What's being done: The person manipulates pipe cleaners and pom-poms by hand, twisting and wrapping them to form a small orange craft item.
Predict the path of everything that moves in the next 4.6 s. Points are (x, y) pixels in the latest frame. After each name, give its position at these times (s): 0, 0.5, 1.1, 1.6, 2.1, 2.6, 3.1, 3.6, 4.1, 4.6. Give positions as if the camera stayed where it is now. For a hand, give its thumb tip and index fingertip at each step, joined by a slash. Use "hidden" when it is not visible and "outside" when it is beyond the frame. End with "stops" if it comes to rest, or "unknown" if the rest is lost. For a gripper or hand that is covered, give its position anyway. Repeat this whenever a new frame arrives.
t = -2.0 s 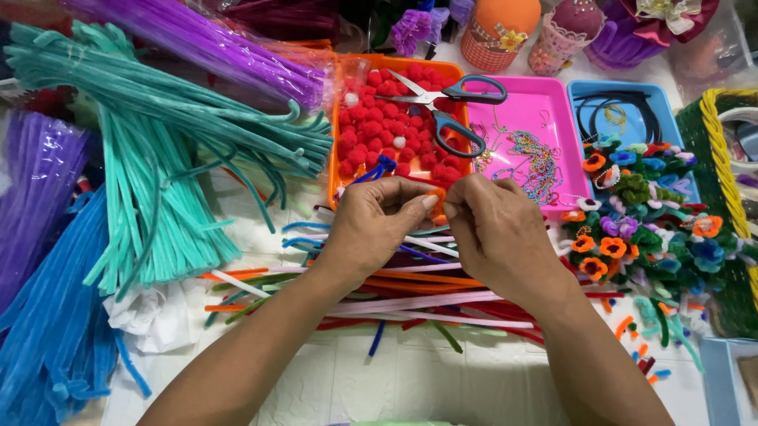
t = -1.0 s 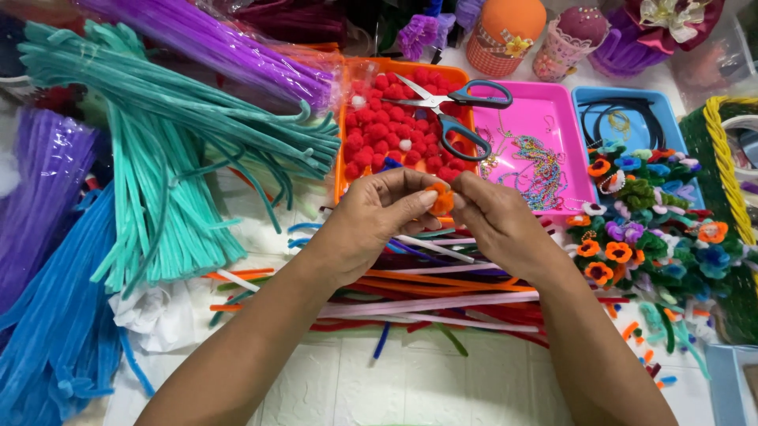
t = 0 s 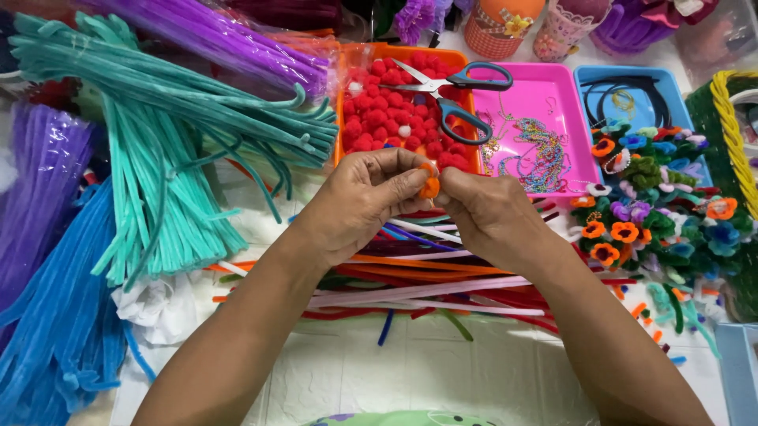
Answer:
orange pipe cleaner flower: (430, 182) (438, 174) (422, 168) (387, 190) (369, 190) (372, 192) (378, 196) stops
left hand: (428, 173)/(435, 167) (444, 188)/(446, 165) (433, 176)/(432, 167) (398, 194)/(398, 194) (377, 193)/(378, 194) (378, 197)/(382, 199) (382, 202)/(386, 203) stops
right hand: (442, 194)/(453, 213) (449, 186)/(436, 207) (435, 197)/(434, 213) (440, 188)/(433, 196) (457, 186)/(447, 194) (455, 190)/(446, 197) (450, 192)/(442, 197) (447, 196)/(442, 197) (453, 184)/(444, 193) (450, 187)/(444, 194)

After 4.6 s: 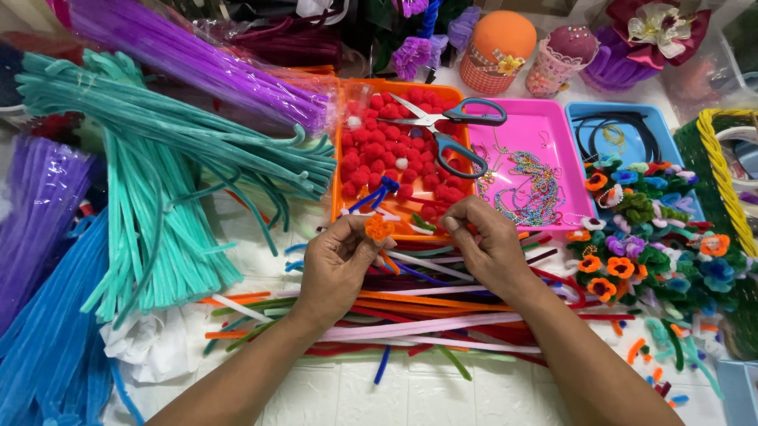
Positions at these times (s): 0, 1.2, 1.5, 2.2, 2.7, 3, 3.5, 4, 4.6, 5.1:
orange pipe cleaner flower: (378, 228) (384, 235) (387, 238) (395, 241) (397, 240) (398, 243) (388, 241) (394, 241) (404, 250) (394, 249)
left hand: (382, 234)/(386, 234) (379, 234)/(390, 233) (383, 235)/(393, 234) (394, 243)/(398, 238) (391, 244)/(398, 234) (394, 239)/(403, 237) (378, 232)/(390, 233) (389, 239)/(399, 228) (407, 256)/(413, 241) (398, 256)/(408, 237)
right hand: (447, 217)/(441, 224) (444, 229)/(445, 221) (434, 206)/(432, 196) (406, 246)/(411, 242) (408, 245)/(411, 245) (403, 247)/(409, 247) (406, 241)/(403, 226) (426, 231)/(433, 237) (436, 261)/(437, 264) (432, 249)/(445, 247)

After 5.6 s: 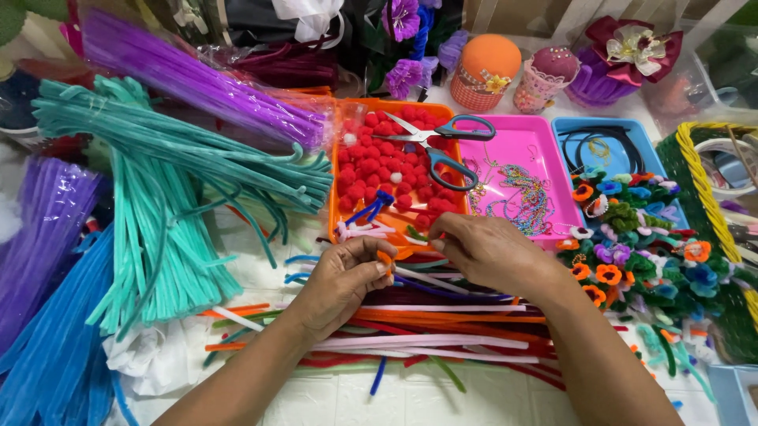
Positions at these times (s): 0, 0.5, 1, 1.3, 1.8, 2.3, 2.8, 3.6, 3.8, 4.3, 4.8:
right hand: (437, 244)/(440, 242) (473, 223)/(468, 217) (511, 200)/(508, 196) (527, 188)/(532, 174) (450, 211)/(447, 165) (411, 230)/(411, 171) (397, 232)/(395, 187) (407, 203)/(403, 192) (400, 204)/(392, 193) (422, 204)/(416, 198) (413, 226)/(415, 217)

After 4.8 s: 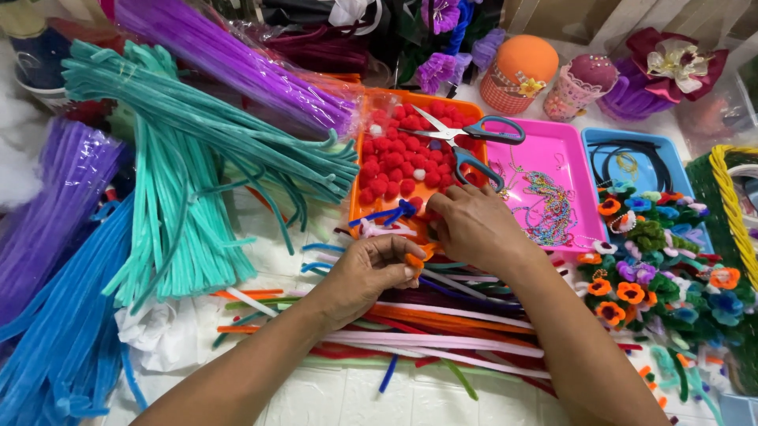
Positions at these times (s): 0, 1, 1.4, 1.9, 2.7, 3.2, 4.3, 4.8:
orange pipe cleaner flower: (415, 262) (399, 240) (386, 202) (423, 176) (419, 182) (421, 186) (417, 173) (416, 165)
short red pipe cleaner piece: hidden hidden hidden hidden hidden hidden (441, 211) (419, 327)
twisted dark blue pipe cleaner: (393, 213) (393, 213) (393, 213) (410, 203) (433, 190) hidden hidden (407, 217)
left hand: (416, 273)/(425, 254) (399, 251)/(410, 228) (386, 214)/(397, 190) (424, 197)/(439, 168) (419, 198)/(431, 172) (421, 200)/(434, 176) (417, 190)/(432, 169) (417, 181)/(430, 160)
right hand: (437, 226)/(439, 217) (473, 193)/(470, 187) (491, 209)/(482, 202) (425, 234)/(414, 227) (437, 226)/(439, 212) (418, 218)/(425, 216) (435, 221)/(430, 207) (421, 317)/(431, 292)

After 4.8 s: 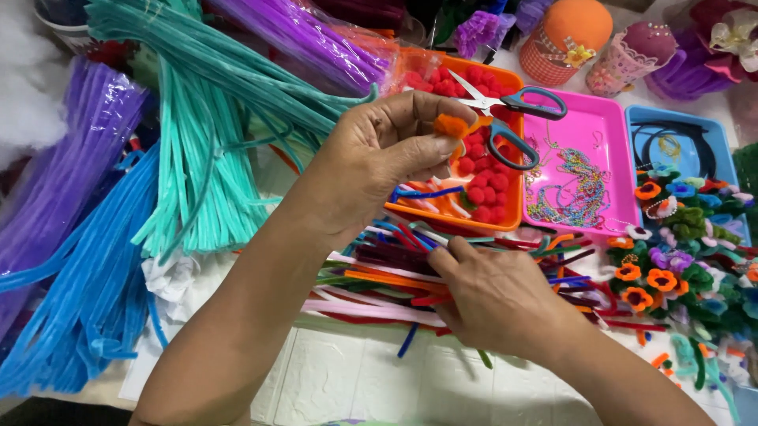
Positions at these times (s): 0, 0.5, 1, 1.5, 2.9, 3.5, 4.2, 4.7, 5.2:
orange pipe cleaner flower: (452, 125) (462, 123) (465, 125) (459, 115) (464, 125) (467, 142) (459, 168) stops
short red pipe cleaner piece: (431, 301) (445, 254) hidden hidden (482, 315) (484, 288) (473, 177) (474, 185) (678, 56)
bunch of mixed-color pipe cleaners: (432, 284) (445, 266) (446, 264) (448, 259) (436, 264) (454, 270) (457, 280) stops
left hand: (453, 144)/(469, 121) (462, 141)/(481, 118) (467, 143)/(484, 120) (463, 136)/(481, 110) (466, 143)/(480, 118) (469, 159)/(481, 138) (474, 177)/(473, 162) (465, 170)/(462, 173) (462, 176)/(471, 168)
right hand: (436, 291)/(447, 266) (460, 259)/(454, 235) (382, 272)/(377, 254) (378, 263)/(377, 256) (486, 311)/(480, 281) (486, 295)/(481, 266) (482, 198)/(483, 198) (483, 198)/(484, 209) (658, 95)/(643, 80)

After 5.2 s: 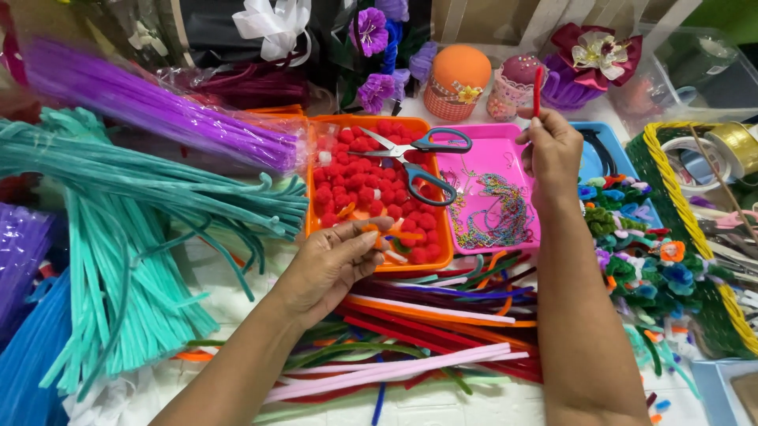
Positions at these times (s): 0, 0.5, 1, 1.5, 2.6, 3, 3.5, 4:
short red pipe cleaner piece: (538, 92) (528, 122) (533, 121) (510, 128) (500, 123) (490, 121) hidden hidden
left hand: (378, 235)/(388, 223) (377, 245)/(388, 230) (381, 250)/(392, 235) (381, 251)/(393, 238) (382, 252)/(395, 238) (383, 253)/(395, 240) (382, 246)/(394, 237) (378, 245)/(387, 237)
right hand: (534, 125)/(519, 114) (525, 153)/(531, 132) (519, 160)/(515, 146) (506, 156)/(501, 152) (500, 141)/(497, 147) (489, 147)/(483, 151) (449, 211)/(441, 215) (444, 310)/(438, 306)

